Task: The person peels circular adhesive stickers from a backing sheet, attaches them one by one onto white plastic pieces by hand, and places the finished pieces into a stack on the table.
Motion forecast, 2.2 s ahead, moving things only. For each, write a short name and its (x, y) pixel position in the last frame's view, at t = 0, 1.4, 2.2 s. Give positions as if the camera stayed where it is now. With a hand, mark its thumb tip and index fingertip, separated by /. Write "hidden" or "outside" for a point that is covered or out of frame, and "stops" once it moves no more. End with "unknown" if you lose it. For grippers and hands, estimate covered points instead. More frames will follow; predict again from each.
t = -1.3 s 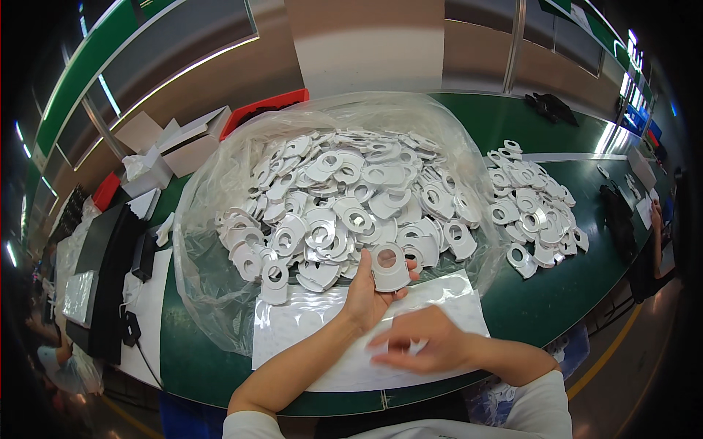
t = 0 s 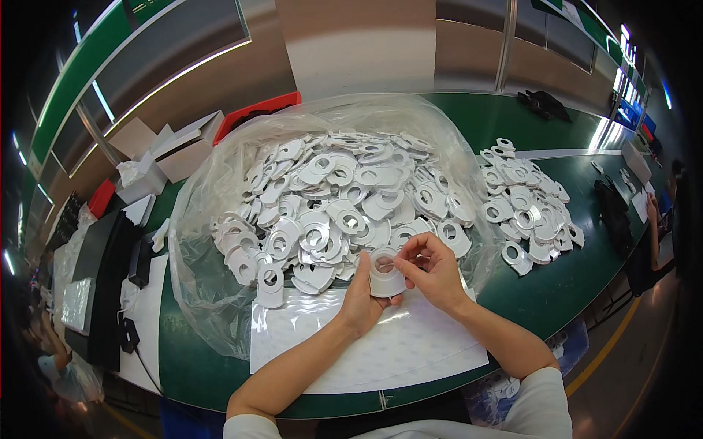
white plastic piece with round hole: (386, 273) (401, 279) (415, 245)
clear circular adhesive sticker: (386, 261) (402, 270) hidden
left hand: (365, 253)/(398, 258) (419, 299)/(409, 258) (414, 280)/(396, 237)
right hand: (398, 263)/(405, 252) (399, 271)/(422, 263) (432, 220)/(434, 226)

